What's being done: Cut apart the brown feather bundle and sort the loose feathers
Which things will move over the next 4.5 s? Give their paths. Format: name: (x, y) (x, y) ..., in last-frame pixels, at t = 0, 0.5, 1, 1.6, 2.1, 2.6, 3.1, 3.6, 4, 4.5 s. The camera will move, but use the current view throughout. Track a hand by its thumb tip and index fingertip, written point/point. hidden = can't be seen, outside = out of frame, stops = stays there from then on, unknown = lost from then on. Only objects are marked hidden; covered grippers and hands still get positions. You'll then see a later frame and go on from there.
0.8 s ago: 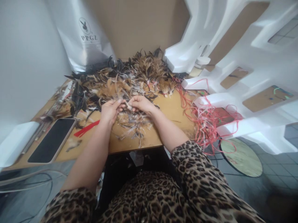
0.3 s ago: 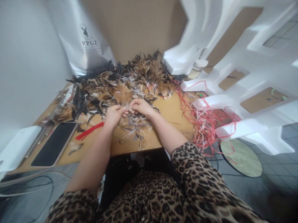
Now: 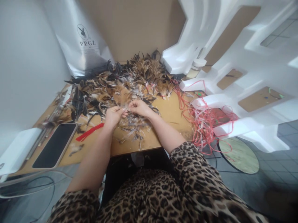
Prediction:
brown feather bundle: (123, 99) (124, 100) (122, 97) (126, 99) (128, 98) (126, 100) (119, 95) (109, 96) (110, 96) (112, 96)
left hand: (126, 109)/(126, 111) (129, 111)/(129, 113) (127, 108)/(126, 110) (130, 111)/(129, 113) (129, 110)/(129, 113) (130, 112)/(129, 115) (124, 106)/(125, 107) (117, 103)/(119, 104) (118, 103)/(119, 104) (121, 105)/(123, 105)
right hand: (128, 110)/(129, 109) (130, 109)/(128, 108) (126, 106)/(128, 106) (126, 107)/(130, 109) (128, 106)/(130, 108) (127, 107)/(130, 110) (130, 102)/(130, 103) (136, 101)/(134, 98) (129, 108)/(126, 107) (134, 96)/(135, 97)

